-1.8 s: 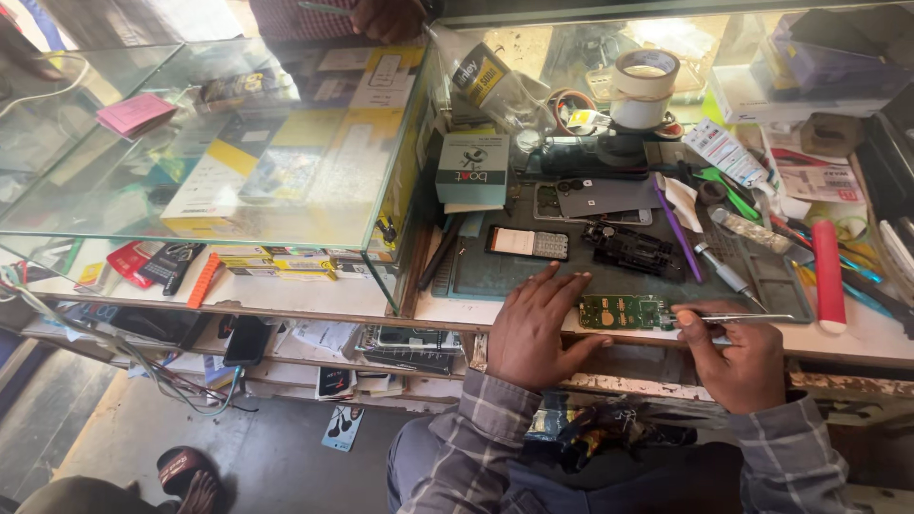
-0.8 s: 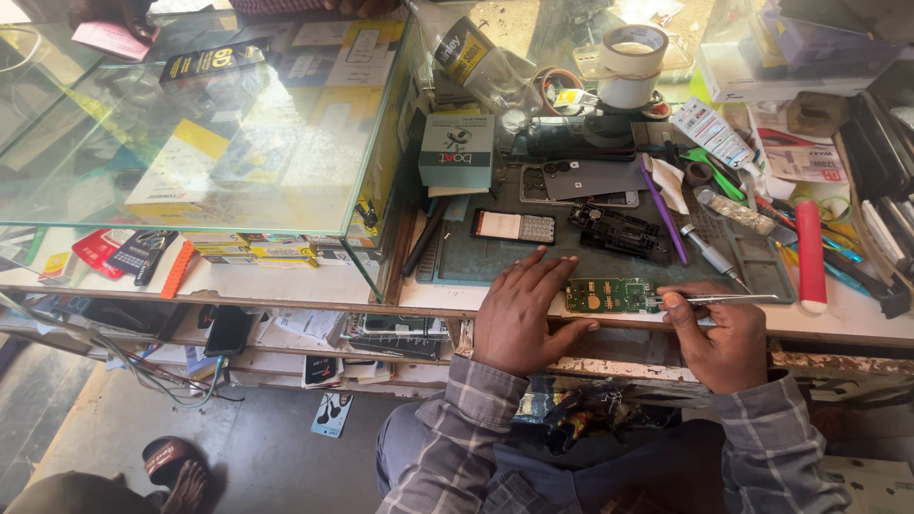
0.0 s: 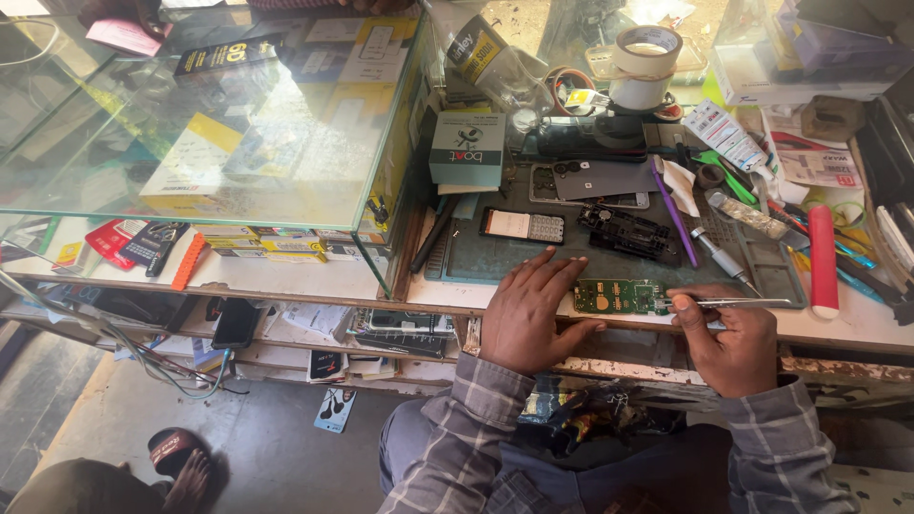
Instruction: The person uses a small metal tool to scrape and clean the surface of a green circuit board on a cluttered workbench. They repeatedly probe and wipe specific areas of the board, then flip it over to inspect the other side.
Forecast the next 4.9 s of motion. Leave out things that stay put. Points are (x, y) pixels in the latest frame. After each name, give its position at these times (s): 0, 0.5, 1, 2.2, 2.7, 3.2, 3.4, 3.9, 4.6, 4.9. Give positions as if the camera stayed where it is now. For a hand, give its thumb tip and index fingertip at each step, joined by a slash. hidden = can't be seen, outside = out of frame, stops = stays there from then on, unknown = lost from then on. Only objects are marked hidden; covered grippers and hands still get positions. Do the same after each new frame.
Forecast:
left hand: (604, 326)/(580, 256) (602, 327)/(579, 258) (603, 329)/(580, 258) (598, 328)/(574, 258) (595, 325)/(573, 257) (598, 325)/(574, 256) (598, 324)/(574, 256) (602, 327)/(581, 259) (590, 314)/(573, 259) (588, 314)/(574, 266)

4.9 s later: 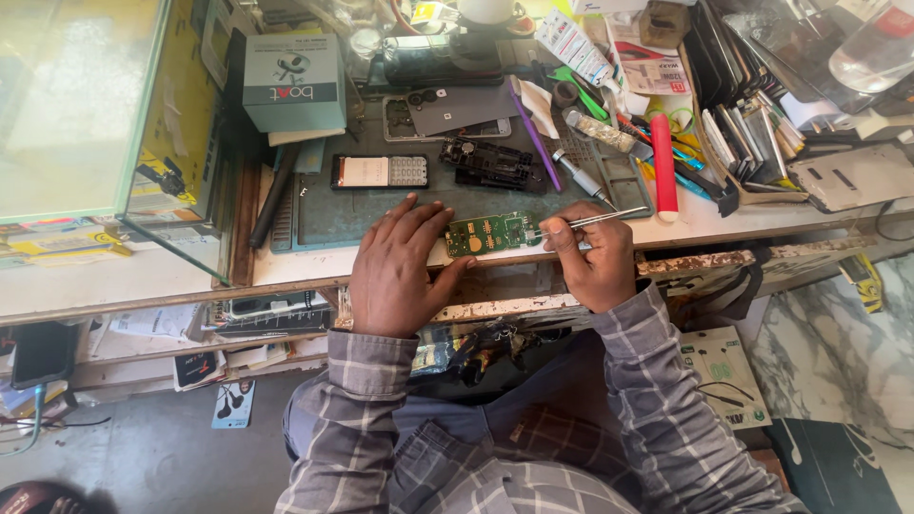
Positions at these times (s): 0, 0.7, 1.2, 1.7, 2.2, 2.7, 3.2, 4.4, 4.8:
metal tweezers: (591, 220) (590, 220) (608, 214) (598, 219) (590, 214) (602, 216) (607, 220) (616, 215) (611, 212)
left hand: (467, 260)/(445, 210) (468, 258)/(448, 211) (472, 262)/(450, 217) (473, 264)/(451, 219) outside (496, 252)/(474, 205) (493, 252)/(477, 214) stops
right hand: (552, 221)/(546, 227) (546, 220)/(545, 227) (553, 219)/(548, 226) (550, 225)/(549, 222) (540, 223)/(542, 215) (556, 219)/(555, 219) (558, 222)/(556, 219) (568, 217)/(567, 223) (564, 217)/(563, 224)

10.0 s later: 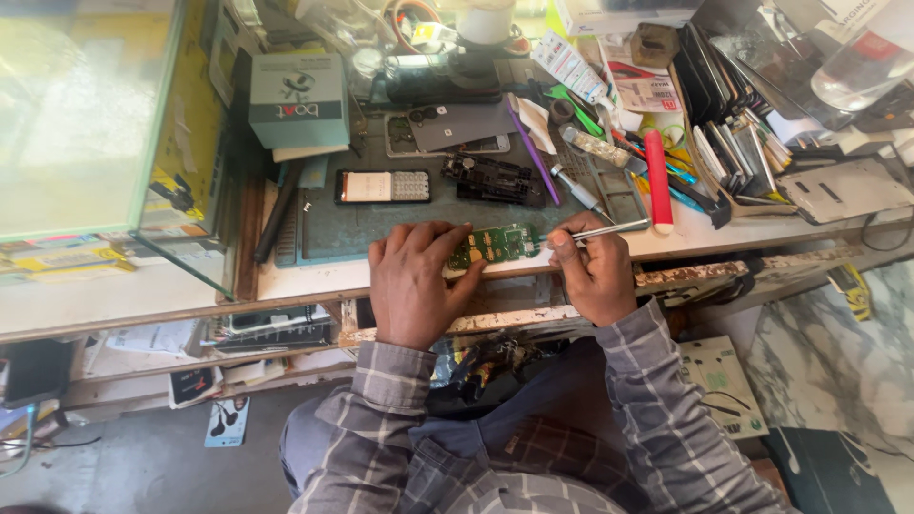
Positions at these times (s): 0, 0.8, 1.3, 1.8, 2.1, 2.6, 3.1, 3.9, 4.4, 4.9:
metal tweezers: (597, 231) (638, 434) (614, 232) (594, 256) (591, 261) (594, 256) (537, 297) (596, 246) (580, 258) (578, 257)
right hand: (555, 234)/(556, 241) outside/(562, 497) (596, 229)/(579, 222) (564, 254)/(548, 248) (560, 259)/(545, 253) (560, 256)/(545, 249) (525, 312)/(489, 313) (572, 233)/(556, 219) (550, 242)/(545, 233) (546, 242)/(542, 233)

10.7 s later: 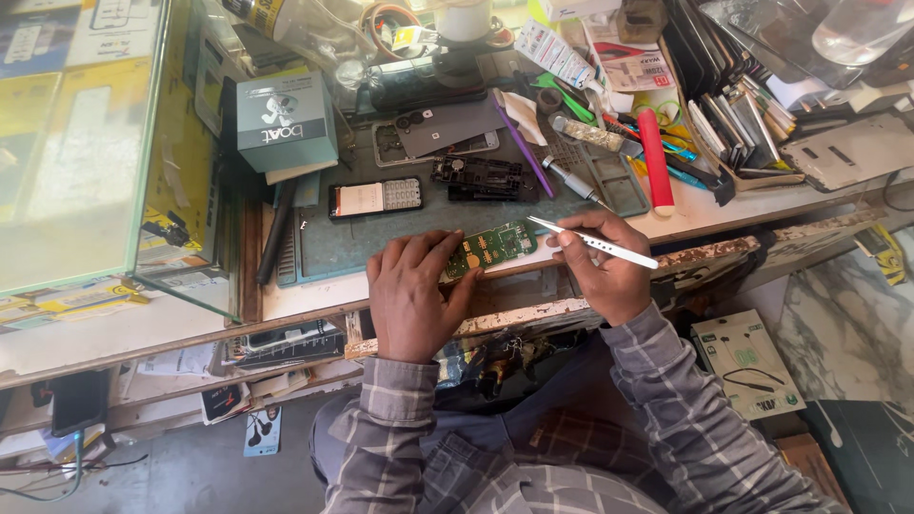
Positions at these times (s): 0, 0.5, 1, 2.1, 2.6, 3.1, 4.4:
metal tweezers: (594, 243) (583, 250) (578, 252) (568, 259) stops
right hand: (562, 237)/(562, 224) (548, 244)/(550, 236) (544, 249)/(544, 237) stops

